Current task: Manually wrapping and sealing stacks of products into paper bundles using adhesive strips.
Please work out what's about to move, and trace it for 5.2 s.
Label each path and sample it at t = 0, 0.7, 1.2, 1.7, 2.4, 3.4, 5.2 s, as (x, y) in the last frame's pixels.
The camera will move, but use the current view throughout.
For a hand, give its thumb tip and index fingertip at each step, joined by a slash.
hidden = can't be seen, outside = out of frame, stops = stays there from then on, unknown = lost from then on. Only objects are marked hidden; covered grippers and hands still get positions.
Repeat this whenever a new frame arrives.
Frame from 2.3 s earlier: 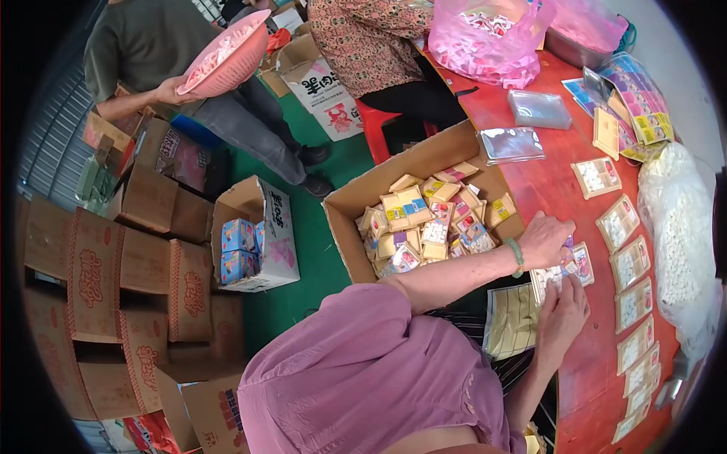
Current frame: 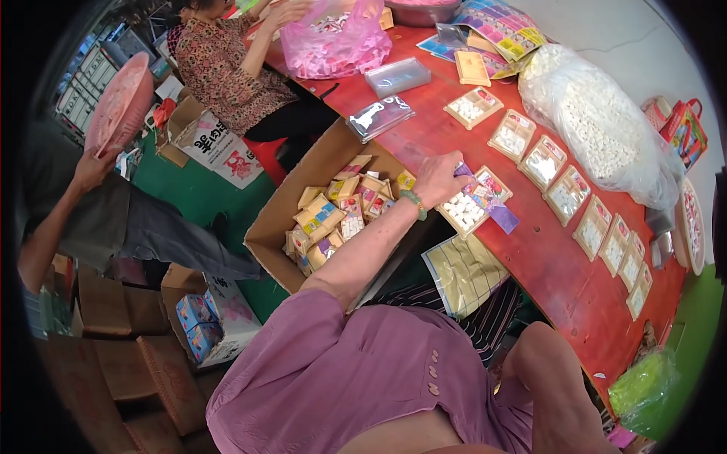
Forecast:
beige candy tray with white sweets: (475, 201) (477, 202) (457, 196) (457, 199) (463, 205) (461, 204) (468, 220)
purple adhesive label strip: (483, 196) (487, 197) (464, 190) (461, 194) (469, 199) (468, 197) (473, 217)
left hand: (472, 182)/(455, 171) (474, 183)/(461, 171) (456, 175)/(450, 165) (456, 175)/(444, 171) (464, 179)/(454, 177) (463, 179)/(452, 177) (467, 199)/(457, 194)

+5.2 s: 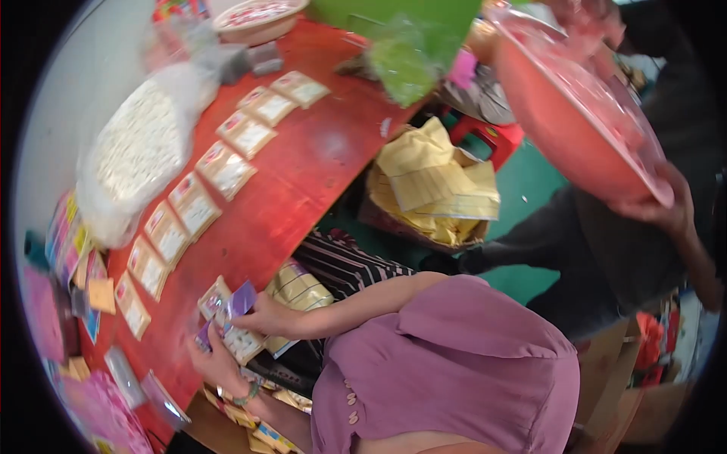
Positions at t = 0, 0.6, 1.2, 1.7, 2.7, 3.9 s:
beige candy tray with white sweets: (229, 321) (241, 324) (250, 298) (260, 292) (289, 288) (298, 295)
purple adhesive label strip: (226, 316) (238, 320) (248, 293) (254, 295) (291, 289) (307, 301)
left hand: (210, 324)/(208, 332) (216, 339)/(215, 339) (223, 316)/(225, 317) (241, 308)/(240, 315) (278, 305)/(271, 280) (310, 323)/(290, 309)
right hand: (237, 310)/(242, 310) (253, 330)/(243, 320) (282, 292)/(273, 266) (270, 286)/(263, 268) (292, 270)/(276, 269) (305, 291)/(291, 285)

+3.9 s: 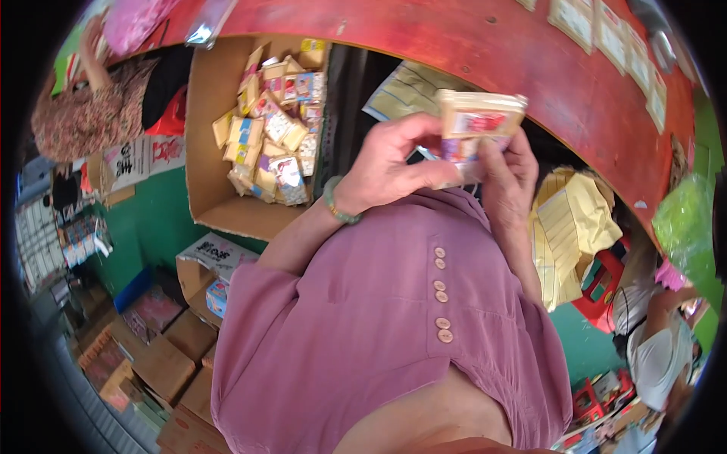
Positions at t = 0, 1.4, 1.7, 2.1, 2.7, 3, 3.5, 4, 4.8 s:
left hand: (449, 162)/(454, 127) (238, 87)/(236, 92) (255, 45)/(252, 41) (687, 121)/(668, 91) unknown
right hand: (483, 143)/(481, 120) (470, 167)/(477, 141) (617, 309)/(625, 262) (690, 269)/(684, 236) (696, 181)/(689, 174) (640, 174)/(673, 181) (635, 164)/(666, 183) (648, 170)/(668, 178) unknown

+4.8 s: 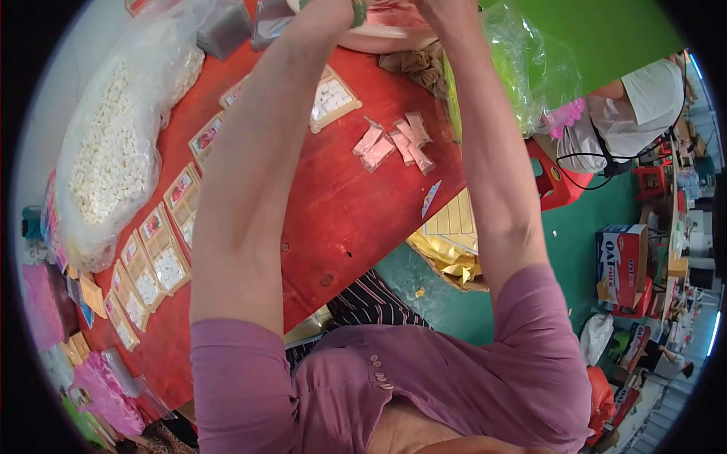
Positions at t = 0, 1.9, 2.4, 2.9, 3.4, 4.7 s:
yellow label backing sheet: (307, 327) (307, 327) (307, 327) (307, 327) (282, 359) (274, 359)
left hand: outside (360, 11)/outside (198, 309)/(196, 292) (246, 342)/(235, 344) (296, 354)/(292, 347) (263, 367)/(251, 367)
right hand: outside (426, 215)/(414, 183) (437, 186)/(435, 184) (410, 245)/(411, 239) (302, 331)/(295, 287) (317, 346)/(299, 302)

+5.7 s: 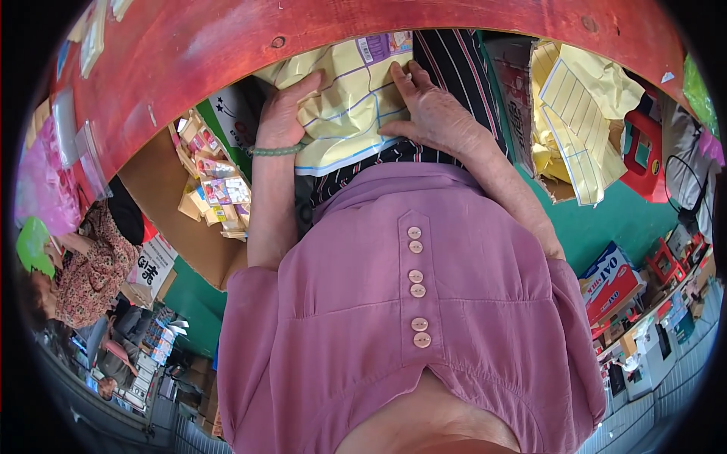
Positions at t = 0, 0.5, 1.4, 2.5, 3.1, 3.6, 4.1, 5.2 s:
yellow label backing sheet: (344, 100) (335, 102) (346, 100) (378, 88) (385, 84) (390, 85) (399, 83) (375, 76)
left hand: (314, 79)/(315, 59) (311, 88)/(312, 64) (342, 80)/(336, 66) (354, 71)/(347, 59) (353, 71)/(345, 58) (355, 74)/(346, 61) (355, 72)/(342, 56) (347, 72)/(345, 60)
right hand: (388, 126)/(399, 65) (347, 96)/(376, 29) (372, 89)/(376, 61) (377, 81)/(379, 70) (384, 76)/(382, 69) (386, 76)/(382, 71) (388, 73)/(384, 67) (378, 73)/(375, 71)

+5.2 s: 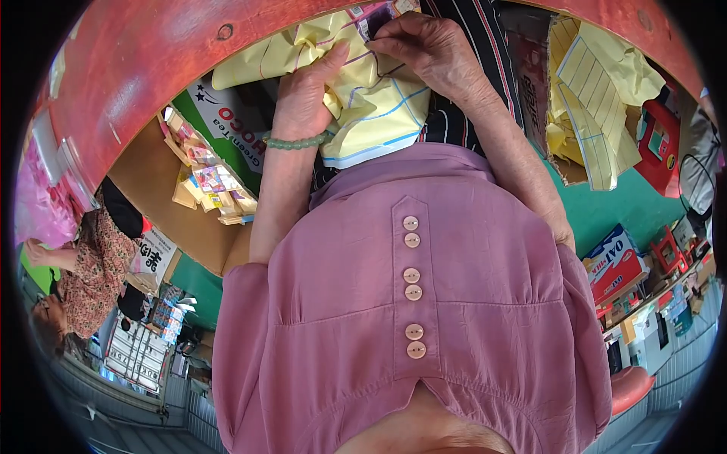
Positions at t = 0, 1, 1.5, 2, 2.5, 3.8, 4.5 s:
yellow label backing sheet: (354, 86) (353, 376) (527, 393) (584, 363) (470, 430) stops
purple adhesive label strip: (383, 19) (438, 4) (601, 39) (603, 67) (691, 121) (653, 200) hidden
left hand: (340, 46)/(339, 31) (309, 61)/(299, 48) (307, 62)/(294, 46) (310, 64)/(305, 49) (219, 118)/(213, 118) (526, 338)/(532, 305) (703, 148)/(681, 75)
right hand: (378, 46)/(374, 43) (487, 21)/(482, 14) (649, 106)/(646, 96) (672, 151)/(672, 139) unknown

